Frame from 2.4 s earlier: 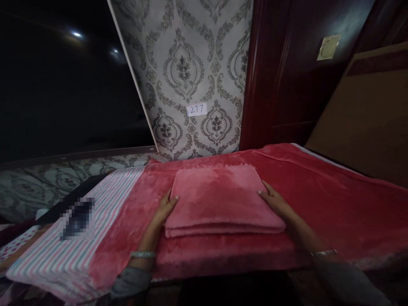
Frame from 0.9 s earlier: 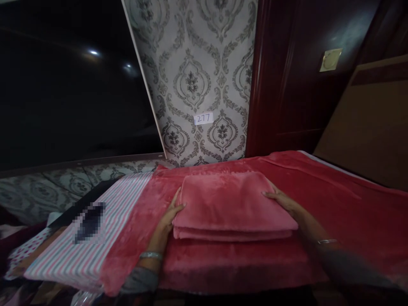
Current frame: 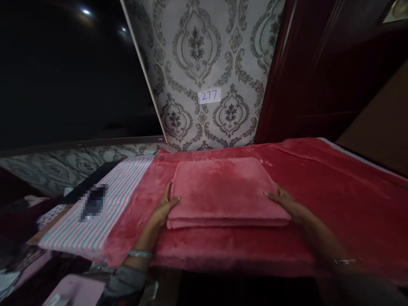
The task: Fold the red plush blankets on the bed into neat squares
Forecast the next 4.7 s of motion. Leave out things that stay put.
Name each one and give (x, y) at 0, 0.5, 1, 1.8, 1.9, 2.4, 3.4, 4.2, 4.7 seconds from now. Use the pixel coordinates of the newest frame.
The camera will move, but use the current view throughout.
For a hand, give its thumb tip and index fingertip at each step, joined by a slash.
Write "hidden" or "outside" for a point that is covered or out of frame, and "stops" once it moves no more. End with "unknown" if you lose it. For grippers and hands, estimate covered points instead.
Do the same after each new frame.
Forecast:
left hand: (181, 194)/(170, 182) (186, 174)/(181, 163) (199, 172)/(193, 166) (196, 172)/(191, 165) stops
right hand: (263, 190)/(261, 179) (256, 167)/(256, 156) (234, 169)/(235, 164) (235, 168)/(235, 162) (235, 168)/(235, 162) (235, 169)/(235, 163) (232, 196)/(231, 183) (255, 202)/(253, 189) (234, 199)/(226, 187)

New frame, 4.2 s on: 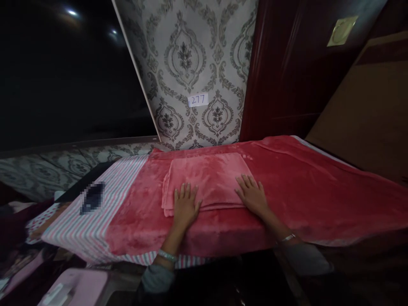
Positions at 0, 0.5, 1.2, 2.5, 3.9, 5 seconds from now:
left hand: (199, 200)/(196, 187) (220, 203)/(216, 187) (207, 216)/(208, 199) unknown
right hand: (237, 189)/(236, 179) (219, 187)/(213, 178) (229, 197)/(224, 186) (254, 202)/(245, 190) (231, 169)/(229, 162) (224, 160)/(223, 156)

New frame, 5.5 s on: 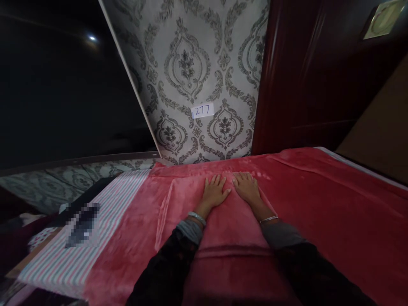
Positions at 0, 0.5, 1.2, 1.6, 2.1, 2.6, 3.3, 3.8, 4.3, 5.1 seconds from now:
folded pinkish-red plush blanket: (215, 212) (215, 212) (215, 212) (215, 212) (215, 212) (215, 212) (215, 212) (215, 212) (217, 216) (226, 216)
left hand: (230, 190)/(225, 178) (190, 183)/(184, 178) (189, 183)/(184, 179) (190, 183)/(185, 179) (225, 185)/(223, 176) (196, 188)/(192, 180) (223, 212)/(220, 197) (181, 242)/(180, 222) (170, 251)/(173, 228) (145, 156)/(144, 148)
right hand: (235, 181)/(234, 174) (235, 180)/(233, 174) (206, 186)/(206, 178) (237, 175)/(235, 173) (238, 177)/(234, 174) (238, 178)/(234, 175) (226, 202)/(223, 190) (266, 216)/(263, 202) (274, 247)/(270, 217) (301, 136)/(300, 136)

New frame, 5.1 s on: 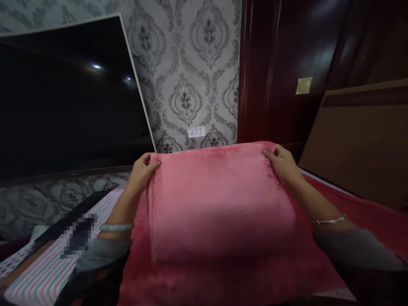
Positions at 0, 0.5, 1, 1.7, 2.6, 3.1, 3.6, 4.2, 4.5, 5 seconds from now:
folded pinkish-red plush blanket: (217, 202) (218, 224) (223, 225) (223, 221) stops
left hand: (160, 163)/(158, 158) (185, 192)/(182, 195) (184, 192)/(181, 193) (184, 225)/(177, 211) (179, 212)/(174, 203) (204, 198)/(200, 192) (187, 195)/(182, 193) (212, 200)/(207, 192) (210, 199)/(205, 192) (208, 198)/(202, 191)
right hand: (261, 151)/(261, 151) (240, 183)/(240, 182) (246, 188)/(246, 183) (260, 219)/(257, 206) (258, 207)/(257, 194) (228, 196)/(228, 190) (230, 195)/(229, 189) (230, 195)/(229, 189) (223, 193)/(221, 185) (228, 197)/(228, 189)

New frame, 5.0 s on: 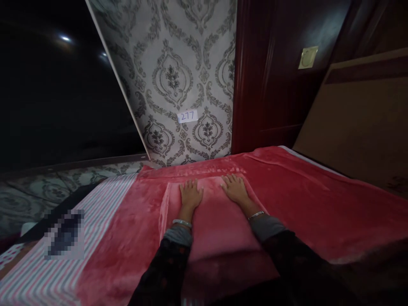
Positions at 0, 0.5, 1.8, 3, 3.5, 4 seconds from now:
folded pinkish-red plush blanket: (212, 212) (212, 212) (212, 212) (218, 223) (219, 223) (216, 220)
left hand: (201, 187)/(196, 180) (172, 193)/(166, 186) (199, 224)/(196, 207) (173, 216)/(166, 207) (174, 206)/(170, 204) (171, 199)/(168, 197)
right hand: (222, 185)/(222, 177) (239, 185)/(238, 179) (212, 224)/(207, 209) unknown

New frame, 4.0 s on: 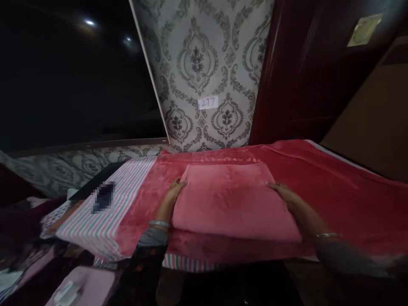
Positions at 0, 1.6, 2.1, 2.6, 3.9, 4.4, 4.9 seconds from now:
folded pinkish-red plush blanket: (231, 200) (228, 200) (224, 200) (225, 197) (232, 182) (282, 166) hidden
left hand: (189, 179)/(185, 177) (188, 177)/(183, 170) (190, 209)/(187, 204) (203, 199)/(198, 192) unknown
right hand: (263, 181)/(264, 185) (284, 203)/(284, 195) (241, 164)/(241, 164) (239, 166)/(237, 168) (257, 177)/(254, 164) (289, 187)/(302, 160) unknown

